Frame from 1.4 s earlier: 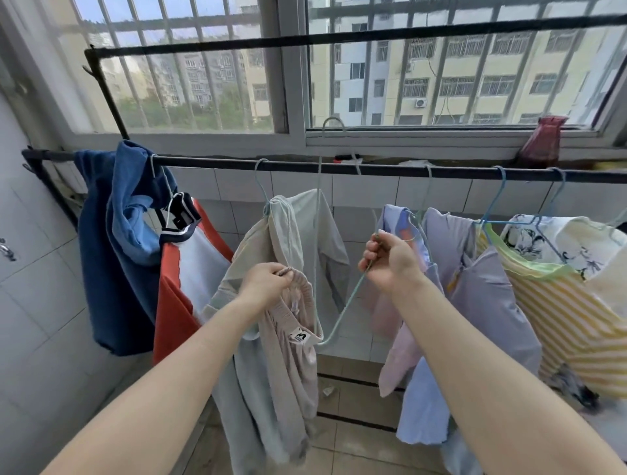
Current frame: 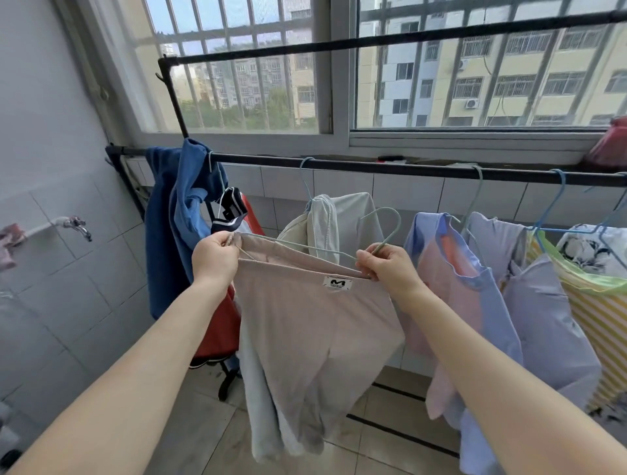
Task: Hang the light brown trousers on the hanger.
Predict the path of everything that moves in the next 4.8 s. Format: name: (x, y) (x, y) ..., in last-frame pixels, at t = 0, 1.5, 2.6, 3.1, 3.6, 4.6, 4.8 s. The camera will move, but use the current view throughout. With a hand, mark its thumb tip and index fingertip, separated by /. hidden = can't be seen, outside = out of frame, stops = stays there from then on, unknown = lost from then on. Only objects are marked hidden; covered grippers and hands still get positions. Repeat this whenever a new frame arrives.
light brown trousers: (312, 338) (400, 337) (376, 361) (325, 351) (309, 329) (312, 366) (316, 356)
pale green wire hanger: (343, 257) (421, 231) (359, 238) (285, 241) (284, 204) (249, 240) (265, 233)
left hand: (237, 236)/(240, 252) (333, 245)/(324, 225) (321, 242)/(309, 263) (244, 243)/(228, 273) (231, 202)/(227, 227) (252, 225)/(240, 244) (259, 211)/(253, 236)
right hand: (356, 252)/(360, 264) (422, 217)/(423, 233) (376, 230)/(369, 247) (369, 238)/(370, 245) (393, 224)/(386, 229) (424, 258)/(419, 267) (411, 280)/(415, 283)

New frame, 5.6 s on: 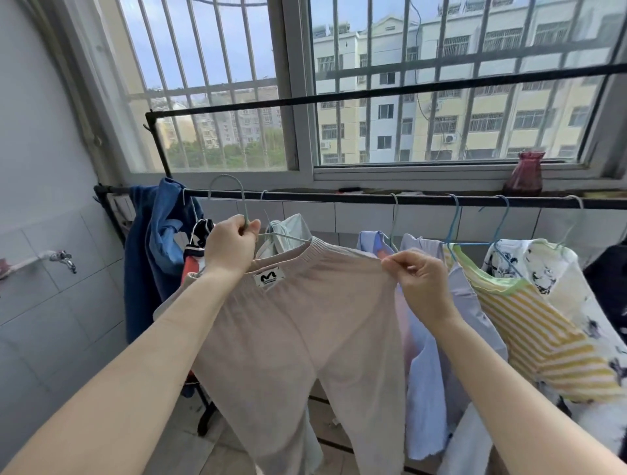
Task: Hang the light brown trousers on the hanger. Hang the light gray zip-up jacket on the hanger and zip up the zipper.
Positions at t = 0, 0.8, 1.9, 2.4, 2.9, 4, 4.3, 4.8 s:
light brown trousers: (309, 348) (339, 338) (347, 335) (392, 349) (398, 338) (339, 290) stops
pale green wire hanger: (250, 240) (336, 230) (349, 231) (391, 237) (377, 237) (336, 238) stops
light gray zip-up jacket: (286, 233) (286, 233) (286, 233) (286, 233) (286, 233) (193, 260) (182, 279) (197, 273)
light blue wire hanger: (266, 215) (266, 215) (266, 215) (266, 215) (266, 215) (266, 215) (265, 226) (272, 228)
left hand: (257, 219)/(250, 241) (279, 243)/(273, 235) (311, 228)/(313, 240) (355, 232)/(355, 246) (348, 238)/(342, 230) (271, 245)/(275, 239) (254, 284)/(265, 273) (269, 266)/(261, 252)
right hand: (384, 262)/(380, 264) (387, 247)/(405, 267) (425, 265)/(425, 275) (445, 270)/(446, 282) (415, 270)/(425, 284) (287, 253)/(285, 247) (250, 291)/(269, 275) (315, 280)/(306, 280)

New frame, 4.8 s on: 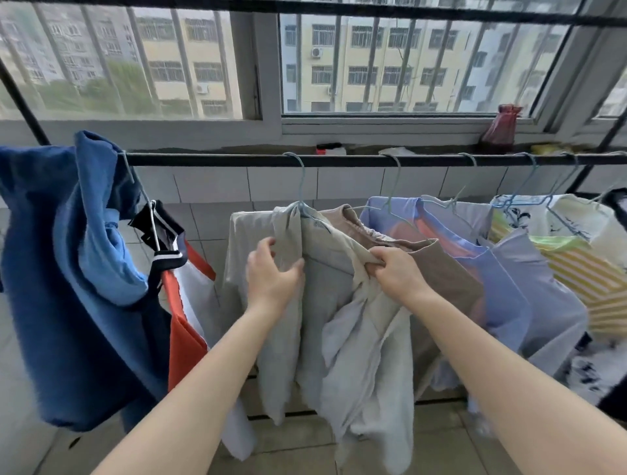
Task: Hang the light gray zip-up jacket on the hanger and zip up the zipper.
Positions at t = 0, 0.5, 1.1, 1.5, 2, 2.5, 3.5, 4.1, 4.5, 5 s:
light gray zip-up jacket: (328, 328) (349, 319) (328, 319) (310, 309) (303, 307) (300, 319) (293, 304) (309, 317) (315, 318) (309, 310)
left hand: (302, 263)/(278, 243) (275, 246)/(262, 209) (239, 205)/(247, 201) (269, 222)/(269, 220) (267, 219)/(271, 220) (270, 222)/(267, 231) (277, 210)/(289, 216) (300, 233)/(288, 218) (325, 285)/(319, 287) (306, 236)/(304, 236)
right hand: (371, 271)/(367, 274) (378, 267)/(378, 268) (374, 263)/(364, 266) (379, 264)/(393, 245) (374, 287)/(405, 293) (353, 239)/(369, 220) (336, 260)/(351, 210) (356, 255)/(337, 246) (329, 266)/(328, 260) (328, 241)/(319, 242)

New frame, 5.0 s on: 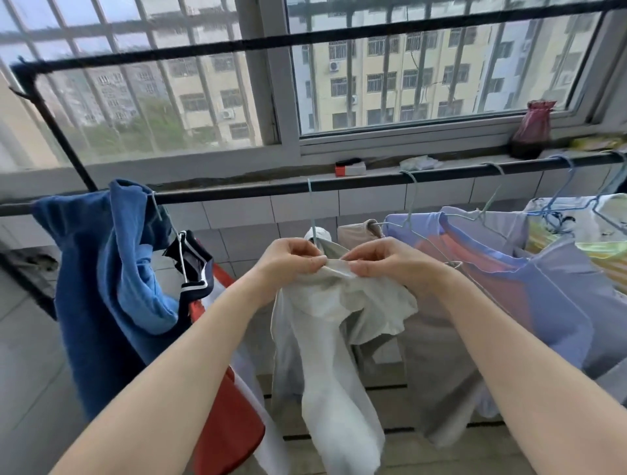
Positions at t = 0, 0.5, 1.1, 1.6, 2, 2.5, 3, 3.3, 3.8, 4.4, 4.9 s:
light gray zip-up jacket: (328, 343) (319, 347) (313, 341) (311, 341) (315, 348) (339, 351) (338, 323) (339, 316) (344, 338) (342, 346) (355, 345)
left hand: (325, 261)/(322, 261) (338, 272)/(316, 272) (293, 291)/(287, 277) (312, 274)/(310, 272) (310, 264)/(307, 268) (326, 251)/(344, 254) (317, 288)/(290, 279) (306, 312)/(306, 309) (307, 366)/(322, 357) (314, 381)/(322, 363) (343, 352)/(337, 343)
right hand: (346, 266)/(338, 267) (340, 253)/(350, 265) (381, 331)/(381, 323) (334, 255)/(339, 230) (344, 261)/(341, 253) (331, 310)/(333, 293) (387, 312)/(369, 283) (350, 343)/(328, 309) (301, 355)/(310, 362) (304, 372)/(302, 359) (341, 415)/(340, 415)

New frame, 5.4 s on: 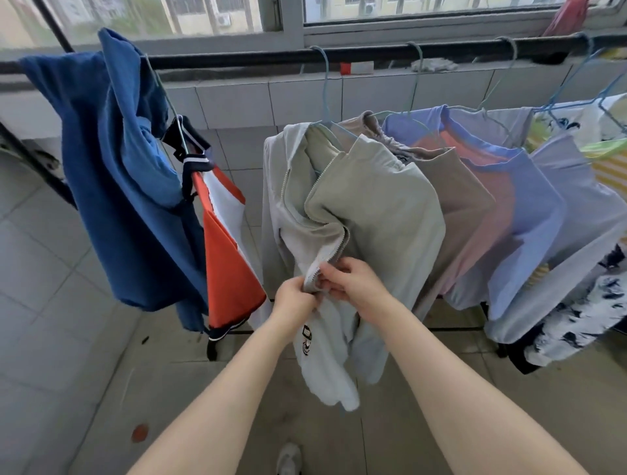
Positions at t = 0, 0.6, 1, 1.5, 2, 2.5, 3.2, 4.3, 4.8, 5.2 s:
left hand: (315, 301)/(323, 296) (323, 276)/(321, 272) (322, 269)/(321, 266) (313, 300)/(318, 338) (328, 309)/(330, 305) (328, 290)/(333, 292) (341, 295)/(338, 297) (336, 304)/(335, 301) (345, 290)/(346, 289) (344, 288)/(345, 287)
right hand: (319, 266)/(320, 271) (329, 307)/(336, 304) (322, 317)/(332, 324) (336, 286)/(343, 295) (337, 295)/(342, 284) (356, 289)/(353, 289) (346, 313)/(352, 308) (348, 309)/(354, 308) (349, 303)/(350, 302) (352, 299)/(354, 298)

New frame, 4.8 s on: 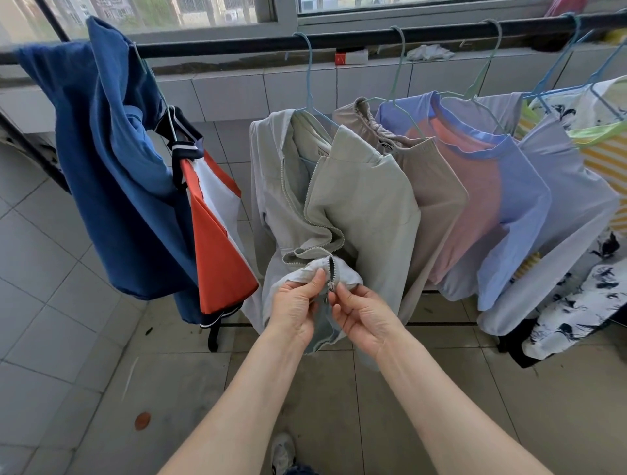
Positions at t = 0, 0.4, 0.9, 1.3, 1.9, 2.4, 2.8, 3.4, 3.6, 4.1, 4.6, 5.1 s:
light gray zip-up jacket: (333, 220) (333, 220) (336, 218) (337, 218) (336, 218) (331, 218) (331, 223) (332, 224) (332, 226) (333, 230) (333, 230) (336, 238)
left hand: (328, 273)/(328, 271) (327, 271)/(327, 269) (329, 269)/(328, 267) (333, 275)/(334, 271) (331, 287)/(331, 284) (322, 285)/(321, 287) (318, 290)/(320, 292) (274, 331)/(261, 325) (296, 309)/(281, 292) (317, 316)/(313, 320) (317, 300)/(309, 294) (308, 318)/(301, 308)
right hand: (333, 287)/(334, 285) (336, 282)/(337, 282) (336, 284)/(338, 283) (335, 285)/(337, 279) (336, 284)/(340, 283) (333, 300)/(344, 286) (323, 286)/(331, 301) (323, 276)/(327, 293) (315, 283)/(316, 303) (317, 285)/(323, 304) (314, 280)/(313, 295) (316, 252)/(315, 267)

